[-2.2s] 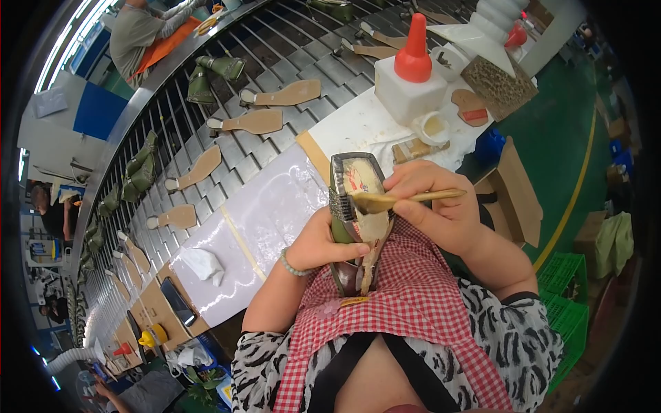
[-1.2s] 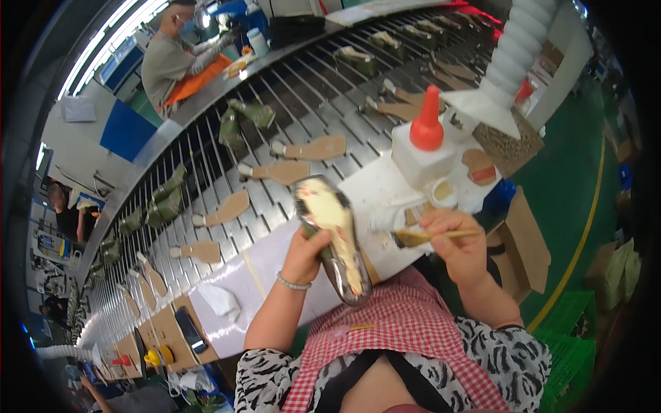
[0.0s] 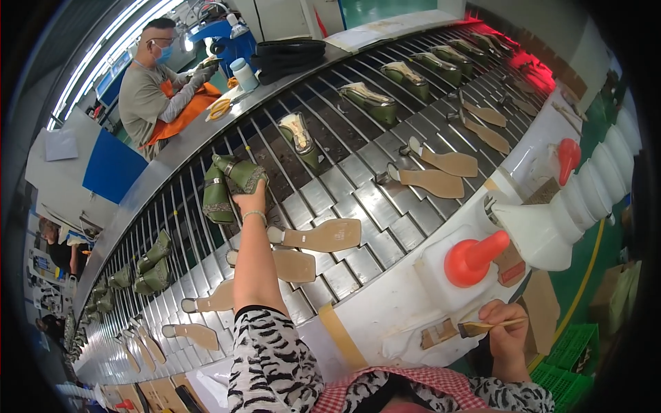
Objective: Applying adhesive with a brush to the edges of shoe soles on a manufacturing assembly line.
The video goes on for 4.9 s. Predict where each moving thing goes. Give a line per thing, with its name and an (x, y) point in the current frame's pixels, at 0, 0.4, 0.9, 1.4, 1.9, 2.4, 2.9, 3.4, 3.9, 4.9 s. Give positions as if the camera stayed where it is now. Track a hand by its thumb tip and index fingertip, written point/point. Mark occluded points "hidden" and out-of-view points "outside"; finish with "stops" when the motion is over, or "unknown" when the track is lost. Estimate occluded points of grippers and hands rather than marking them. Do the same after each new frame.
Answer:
wooden-handled glue brush: (490, 326) (494, 327) (483, 337) (475, 312) (468, 312) (482, 298) outside outside outside outside
shoe on green last: (216, 194) (232, 182) (205, 237) (296, 368) (285, 366) (292, 378) (353, 408) outside outside outside
left hand: (271, 176)/(250, 183) (229, 197)/(213, 203) (178, 245)/(179, 240) (295, 350)/(265, 314) (284, 365)/(283, 347) (318, 385)/(300, 353) (357, 396)/(334, 379) (361, 398)/(344, 393) (357, 399)/(342, 395) outside/(364, 411)
right hand: (496, 330)/(496, 320) (497, 333)/(500, 322) (484, 342)/(489, 333) (475, 317)/(479, 309) (470, 316)/(473, 310) (490, 294)/(485, 296) outside/(435, 410) outside outside outside

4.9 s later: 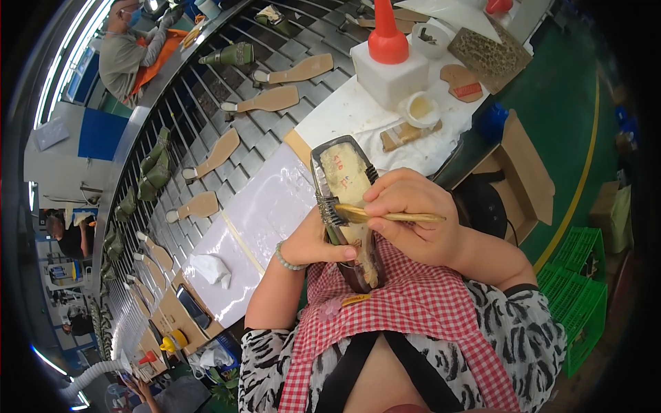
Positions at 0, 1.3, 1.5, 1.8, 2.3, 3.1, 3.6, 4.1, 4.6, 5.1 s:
wooden-handled glue brush: (386, 216) (403, 175) (396, 156) (395, 129) (397, 119) (393, 135) (417, 106) (417, 117) (415, 121) (430, 118)
shoe on green last: (348, 209) (230, 103) (217, 34) (233, 11) (258, 27) (248, 40) stops
shoe on green last: (230, 55) (230, 55) (230, 55) (230, 55) (230, 55) (198, 59) (230, 203) (259, 230) (263, 205) (276, 240)
left hand: (353, 256)/(365, 207) (223, 106)/(235, 89) (226, 44)/(218, 38) (250, 21)/(236, 16) (264, 50)/(242, 45) (191, 63)/(183, 60) (190, 164)/(202, 167) (265, 227)/(265, 213) (290, 208)/(263, 192) (320, 239)/(276, 200)
right hand: (376, 221)/(377, 210) (399, 184)/(397, 174) (394, 165)/(391, 156) (393, 139)/(390, 128) (392, 129)/(390, 119) (387, 145)/(386, 133) (418, 110)/(421, 103) (417, 122)/(420, 117) (420, 124)/(422, 120) (437, 111)/(434, 118)

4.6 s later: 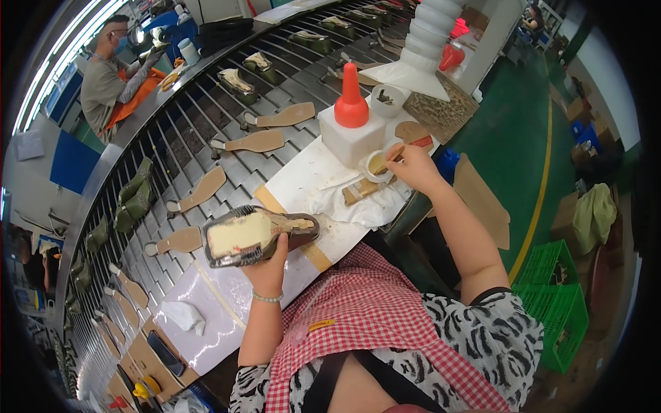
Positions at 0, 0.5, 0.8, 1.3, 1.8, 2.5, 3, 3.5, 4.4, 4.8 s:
wooden-handled glue brush: (386, 161) (398, 159) (409, 166) (342, 272) (347, 272) (349, 240) (332, 269) (342, 273) (339, 288) (342, 285)
shoe on green last: (258, 235) (275, 266) (304, 278) (315, 282) (317, 284) (264, 264) (304, 277) (311, 281) (312, 286) (313, 289)
left hand: (284, 238)/(256, 225) (314, 264)/(274, 230) (332, 276)/(288, 241) (329, 282)/(293, 259) (330, 286)/(296, 265) (251, 272)/(262, 242) (313, 301)/(314, 265) (320, 304)/(322, 272) (319, 312)/(323, 278) (318, 315)/(322, 284)
right hand: (391, 164)/(392, 160) (404, 152)/(401, 158) (417, 165)/(409, 164) (340, 277)/(335, 271) (342, 282)/(340, 276) (355, 237)/(347, 227) (322, 273)/(321, 264) (334, 282)/(332, 272) (331, 291)/(331, 283) (334, 296)/(332, 288)

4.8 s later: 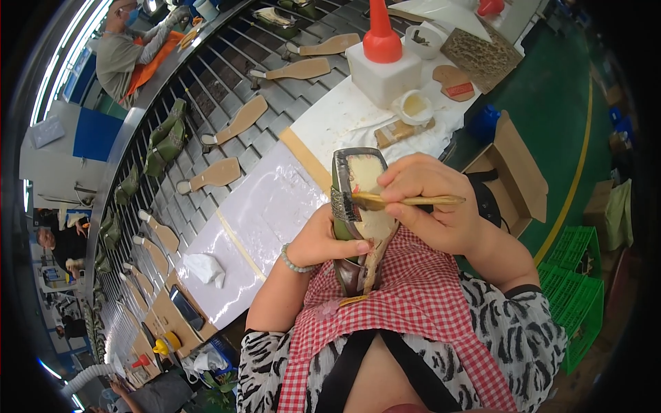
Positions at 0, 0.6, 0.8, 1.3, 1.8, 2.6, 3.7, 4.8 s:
wooden-handled glue brush: (403, 201) (388, 184) (379, 167) (360, 140) (338, 146) (349, 139) (356, 145) (406, 124)
shoe on green last: (362, 217) (255, 167) (212, 104) (218, 62) (229, 64) (227, 58) (234, 53) (234, 53)
shoe on green last: (164, 152) (164, 152) (164, 152) (164, 152) (164, 152) (164, 152) (166, 149) (231, 233)
left hand: (367, 246)/(372, 211) (225, 153)/(245, 139) (190, 101)/(195, 93) (220, 57)/(209, 57) (171, 148)/(167, 140) (240, 65)/(227, 67) (172, 174)/(156, 158) (261, 240)/(240, 210)
right hand: (392, 215)/(392, 204) (387, 191)/(384, 181) (376, 174)/(373, 165) (358, 147)/(354, 139) (336, 158)/(332, 145) (347, 148)/(342, 136) (362, 151)/(360, 139) (411, 126)/(412, 119)

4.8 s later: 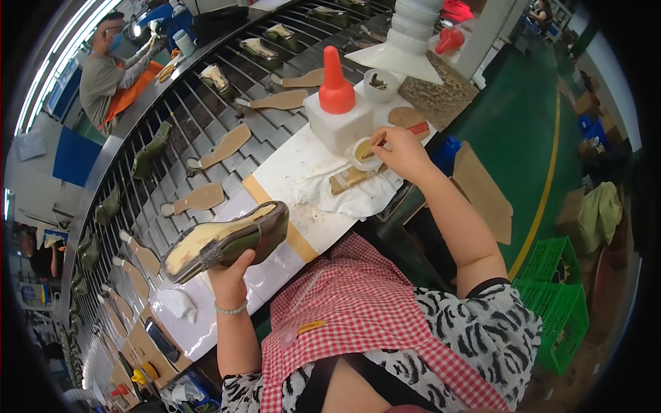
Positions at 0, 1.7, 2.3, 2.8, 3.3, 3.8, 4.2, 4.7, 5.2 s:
wooden-handled glue brush: (372, 148) (323, 251) (320, 283) (334, 240) (305, 262) (316, 272) (319, 264) (319, 244) (306, 208)
shoe on green last: (227, 242) (296, 258) (295, 262) (241, 255) (281, 263) (289, 265) (291, 268) (236, 250) (160, 122)
left hand: (251, 252)/(229, 227) (301, 257)/(282, 240) (299, 261)/(282, 245) (238, 280)/(245, 228) (283, 293)/(297, 246) (292, 300)/(306, 255) (292, 303)/(306, 259) (205, 247)/(245, 216) (169, 122)/(159, 117)
right hand: (377, 149)/(377, 144) (319, 260)/(316, 254) (317, 285)/(314, 279) (334, 243)/(328, 231) (300, 266)/(296, 254) (308, 278)/(305, 271) (310, 274)/(305, 266) (321, 255)/(317, 244) (309, 213)/(305, 206)

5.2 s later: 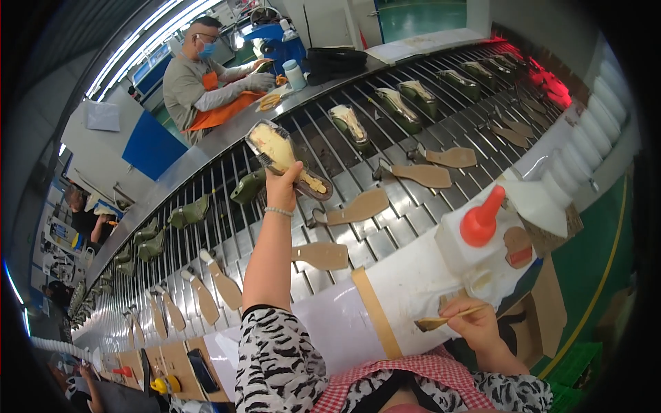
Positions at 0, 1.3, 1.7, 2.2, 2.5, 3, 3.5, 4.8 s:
wooden-handled glue brush: (448, 317) (485, 287) (482, 279) (483, 280) (486, 277) (502, 300) (401, 392) (405, 384)
shoe on green last: (287, 160) (305, 157) stops
shoe on green last: (249, 186) (237, 236) (316, 322) (330, 340) (340, 357) (367, 370) (371, 373) (364, 378)
left hand: (299, 164)/(284, 152) (212, 243)/(219, 225) (337, 334)/(317, 306) (362, 343)/(338, 319) (373, 364)/(350, 333) (371, 365)/(355, 344) (380, 376)/(359, 354) (363, 404)/(375, 375)
right hand: (450, 322)/(448, 314) (490, 294)/(494, 286) (486, 281)/(488, 274) (486, 283)/(487, 277) (499, 272)/(494, 274) (510, 303)/(501, 300) (397, 397)/(396, 390) (408, 386)/(405, 379)

